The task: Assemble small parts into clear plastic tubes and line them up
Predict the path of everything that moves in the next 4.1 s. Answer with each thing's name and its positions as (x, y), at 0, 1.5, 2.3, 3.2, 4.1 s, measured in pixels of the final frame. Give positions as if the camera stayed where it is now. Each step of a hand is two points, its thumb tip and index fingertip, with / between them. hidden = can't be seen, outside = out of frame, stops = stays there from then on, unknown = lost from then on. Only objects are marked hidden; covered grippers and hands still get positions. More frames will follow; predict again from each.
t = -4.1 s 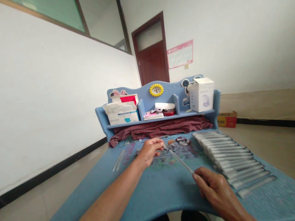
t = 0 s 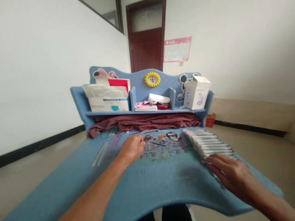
clear plastic pen tube: hidden (145, 142) (148, 142) (151, 144) (154, 145)
thin black ink refill: (159, 144) (157, 144) (164, 144) (164, 145) (158, 144)
left hand: (143, 143)/(143, 146) (141, 145)/(143, 145) (142, 146)/(147, 145) (144, 150)/(149, 151) (150, 150)/(154, 152)
right hand: (211, 166)/(207, 164) (168, 143)/(167, 143) (174, 145)/(176, 146) (177, 146)/(178, 147) (166, 140)/(167, 143)

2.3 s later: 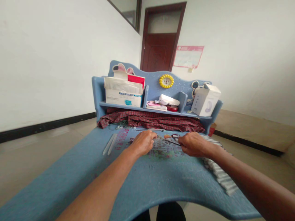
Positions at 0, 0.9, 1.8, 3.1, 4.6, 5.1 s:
clear plastic pen tube: (158, 139) (160, 140) (163, 142) (156, 133) (165, 159) (166, 167)
left hand: (152, 142)/(156, 141) (154, 145)/(157, 147) (160, 146)/(163, 148) (158, 136)/(161, 134) (173, 153)/(174, 153) (175, 161)/(177, 159)
right hand: (183, 145)/(184, 146) (186, 145)/(186, 147) (178, 139)/(177, 141) (174, 128)/(175, 129) (175, 140)/(175, 141) (179, 149)/(177, 150)

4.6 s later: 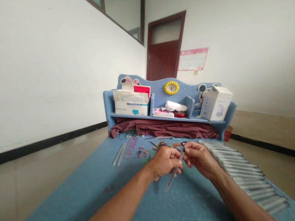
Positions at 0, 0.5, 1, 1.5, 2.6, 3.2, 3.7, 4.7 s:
clear plastic pen tube: (175, 171) (177, 181) (178, 172) (184, 168) (174, 163) (174, 157) (172, 163) (167, 150)
left hand: (183, 165)/(185, 165) (186, 174)/(188, 172) (184, 174)/(184, 170) (183, 173)/(184, 171) (169, 168)/(171, 168) (168, 163)/(168, 163) (167, 167)/(166, 167) (171, 153)/(168, 156)
right hand: (185, 150)/(185, 150) (190, 160)/(188, 161) (188, 161)/(188, 164) (187, 158)/(195, 169) (176, 159)/(186, 170) (178, 152)/(186, 163) (177, 163)/(183, 171) (194, 149)/(192, 151)

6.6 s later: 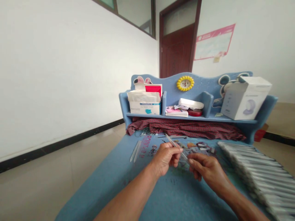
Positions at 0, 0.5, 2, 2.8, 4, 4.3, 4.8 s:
clear plastic pen tube: (177, 147) (179, 151) outside hidden hidden hidden hidden
clear plastic pen tube: (137, 151) (137, 151) (137, 151) (137, 151) (137, 154) (137, 155) (145, 146)
left hand: (183, 150)/(180, 150) (186, 152)/(183, 152) (202, 163)/(194, 168) (199, 164)/(192, 168) (142, 139)/(144, 138) (141, 146)/(140, 143) (147, 144)/(146, 145)
right hand: (189, 160)/(187, 163) (192, 164)/(189, 163) outside outside (209, 149)/(204, 148) (209, 150)/(204, 148) (181, 150)/(182, 148)

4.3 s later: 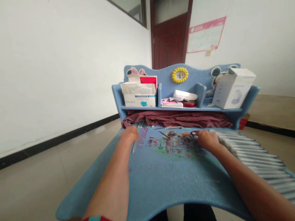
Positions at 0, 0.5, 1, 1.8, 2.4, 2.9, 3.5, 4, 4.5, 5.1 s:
clear plastic pen tube: (134, 146) (142, 137) (148, 129) (170, 138) (175, 137) (172, 130) (170, 133) (179, 143) (180, 144) (179, 149)
thin black ink refill: (164, 135) (165, 135) (167, 133) (188, 138) (183, 134) hidden hidden hidden hidden hidden
left hand: (138, 138)/(136, 135) (144, 136)/(143, 136) (149, 134)/(149, 135) (165, 141)/(166, 142) (174, 142)/(172, 142) (172, 130)/(172, 130) (171, 136)/(170, 135) (176, 146)/(175, 146) (176, 148)/(176, 147) (177, 153)/(176, 153)
right hand: (201, 137)/(197, 135) (176, 138)/(177, 137) (178, 137)/(176, 136) (202, 139)/(199, 139) (195, 131)/(197, 134) (204, 132)/(201, 132) (193, 136)/(192, 136) (191, 142)/(193, 141) (189, 144)/(192, 142) (188, 149)/(191, 148)

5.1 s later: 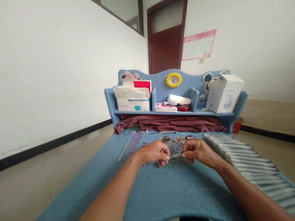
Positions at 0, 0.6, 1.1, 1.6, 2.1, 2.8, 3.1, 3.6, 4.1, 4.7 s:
clear plastic pen tube: (171, 157) (172, 156) (172, 156) (173, 153) (172, 156) (171, 154) (172, 155) (174, 152) (172, 151) (168, 135)
left hand: (170, 161)/(170, 160) (173, 161)/(170, 159) (172, 160)/(170, 159) (173, 159)/(171, 156) (172, 160)/(170, 157) (170, 159)/(168, 156) (170, 160)/(169, 156) (169, 156)/(170, 156) (167, 155)/(167, 155) (167, 136)/(166, 132)
right hand: (181, 156)/(185, 155) (179, 151)/(185, 158) (181, 154)/(185, 159) (181, 149)/(185, 155) (180, 151)/(185, 158) (178, 151)/(183, 158) (176, 151)/(183, 160) (178, 149)/(185, 158) (186, 142)/(188, 148) (186, 149)/(185, 149)

